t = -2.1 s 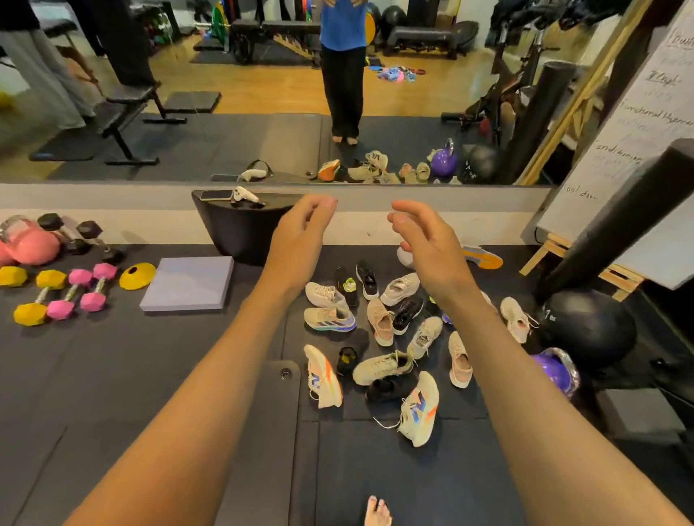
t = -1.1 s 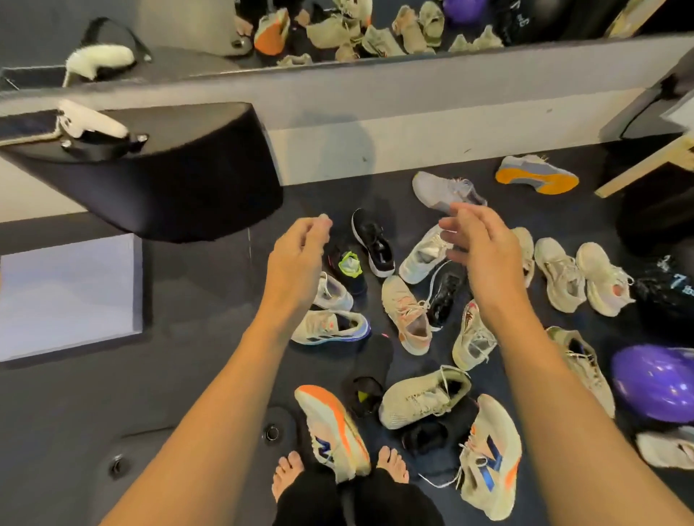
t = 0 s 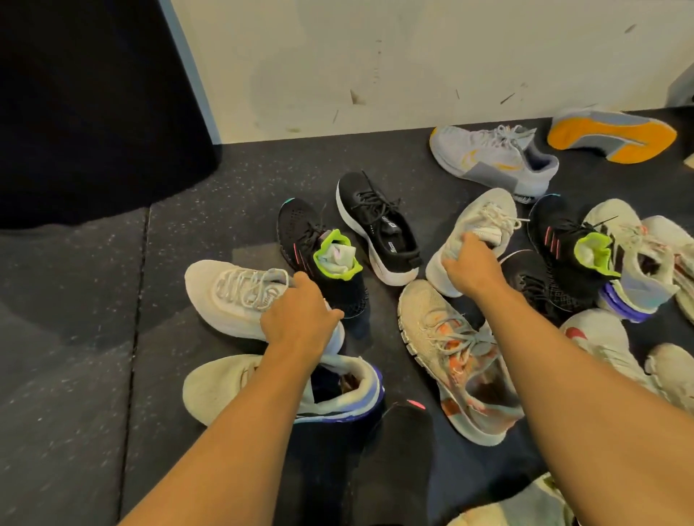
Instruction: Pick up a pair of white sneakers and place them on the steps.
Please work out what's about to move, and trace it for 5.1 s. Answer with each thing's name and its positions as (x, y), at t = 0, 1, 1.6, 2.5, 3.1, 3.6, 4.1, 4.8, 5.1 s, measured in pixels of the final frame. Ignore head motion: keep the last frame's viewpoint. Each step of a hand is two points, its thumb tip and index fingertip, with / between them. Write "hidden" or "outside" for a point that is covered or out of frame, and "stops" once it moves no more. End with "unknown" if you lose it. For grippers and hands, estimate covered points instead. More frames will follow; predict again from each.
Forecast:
white sneaker: (258, 304) (211, 200) hidden hidden hidden hidden hidden hidden hidden
white sneaker: (474, 237) (465, 169) hidden hidden hidden hidden hidden hidden hidden
left hand: (339, 306)/(302, 287) (302, 150)/(285, 175) unknown
right hand: (449, 257)/(464, 242) (480, 141)/(496, 152) unknown

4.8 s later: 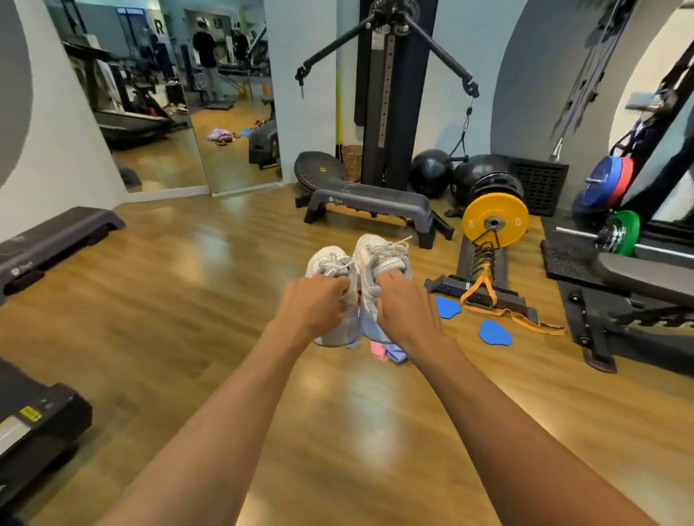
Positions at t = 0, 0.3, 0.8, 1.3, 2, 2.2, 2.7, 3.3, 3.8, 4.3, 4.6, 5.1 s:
white sneaker: (332, 291) (300, 205) (292, 149) (291, 121) (308, 118) (314, 121) (327, 150) (328, 171) stops
white sneaker: (383, 284) (336, 207) (316, 151) (308, 126) (321, 122) (326, 126) (337, 153) (338, 173) stops
left hand: (339, 298)/(335, 295) (310, 220)/(307, 216) (298, 161)/(297, 160) (296, 135)/(295, 132) (310, 130)/(310, 127) (316, 131)/(315, 131) (325, 157)/(326, 156) (324, 179)/(326, 178) (323, 181)/(325, 180) (318, 182)/(322, 179) (321, 180)/(324, 179) (326, 176)/(325, 176)
right hand: (386, 297)/(383, 292) (342, 222)/(340, 217) (318, 163)/(317, 160) (310, 137)/(310, 134) (320, 131)/(321, 129) (325, 134)/(326, 133) (335, 158)/(336, 159) (336, 180)/(336, 180) stops

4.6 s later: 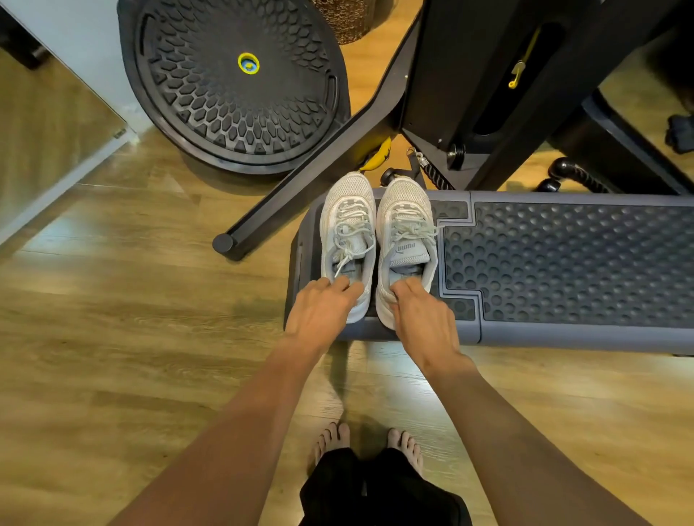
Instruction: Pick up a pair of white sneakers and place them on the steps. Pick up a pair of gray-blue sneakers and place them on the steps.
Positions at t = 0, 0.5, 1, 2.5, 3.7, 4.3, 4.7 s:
white sneaker: (348, 245) (347, 246) (373, 302) hidden hidden hidden hidden
white sneaker: (406, 249) (407, 251) (497, 275) hidden hidden hidden hidden
left hand: (331, 307)/(347, 296) (359, 301)/(349, 286) outside unknown
right hand: (402, 304)/(398, 298) (403, 302)/(403, 288) outside unknown

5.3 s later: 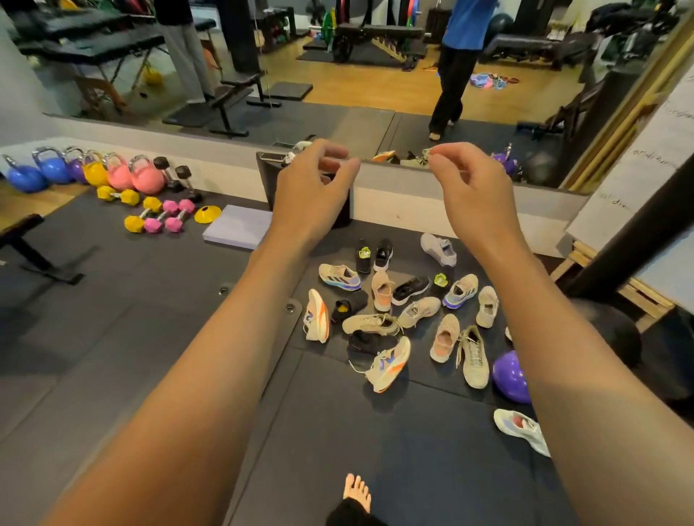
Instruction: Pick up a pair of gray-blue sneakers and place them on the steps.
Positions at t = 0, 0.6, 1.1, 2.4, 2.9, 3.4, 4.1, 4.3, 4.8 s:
gray-blue striped sneaker: (339, 277) (339, 277) (339, 277) (337, 274) (364, 252) (410, 251) (424, 263) (426, 264) (429, 261)
left hand: (355, 155)/(351, 152) (350, 120)/(351, 120) (372, 155)/(371, 157) (356, 281)/(352, 278) (367, 272)/(365, 268) (409, 271)/(408, 269) (423, 282)/(419, 280) (424, 283)/(420, 280) (428, 279)/(424, 277)
right hand: (436, 153)/(427, 147) (379, 126)/(379, 127) (392, 150)/(391, 151) (358, 279)/(354, 276) (366, 262)/(366, 263) (410, 260)/(414, 256) (440, 286)/(448, 281) (443, 291)/(451, 289) (451, 284)/(452, 286)

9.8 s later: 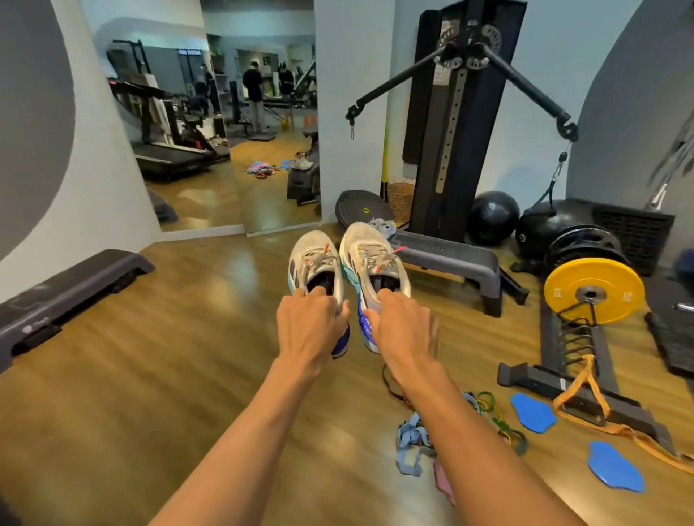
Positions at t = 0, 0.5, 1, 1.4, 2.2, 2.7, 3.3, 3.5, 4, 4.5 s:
gray-blue striped sneaker: (317, 282) (345, 206) (358, 184) (381, 181) (400, 215) (401, 232) stops
gray-blue striped sneaker: (374, 280) (378, 206) (380, 186) (398, 181) (413, 212) (414, 230) stops
left hand: (343, 300)/(323, 318) (358, 215)/(346, 224) (363, 197)/(354, 195) (386, 189)/(378, 190) (401, 217)/(396, 214) (403, 232)/(397, 232) stops
right hand: (364, 304)/(379, 304) (372, 218)/(380, 220) (377, 193)/(381, 196) (395, 187)/(398, 190) (410, 214)/(412, 215) (410, 231)/(412, 234) stops

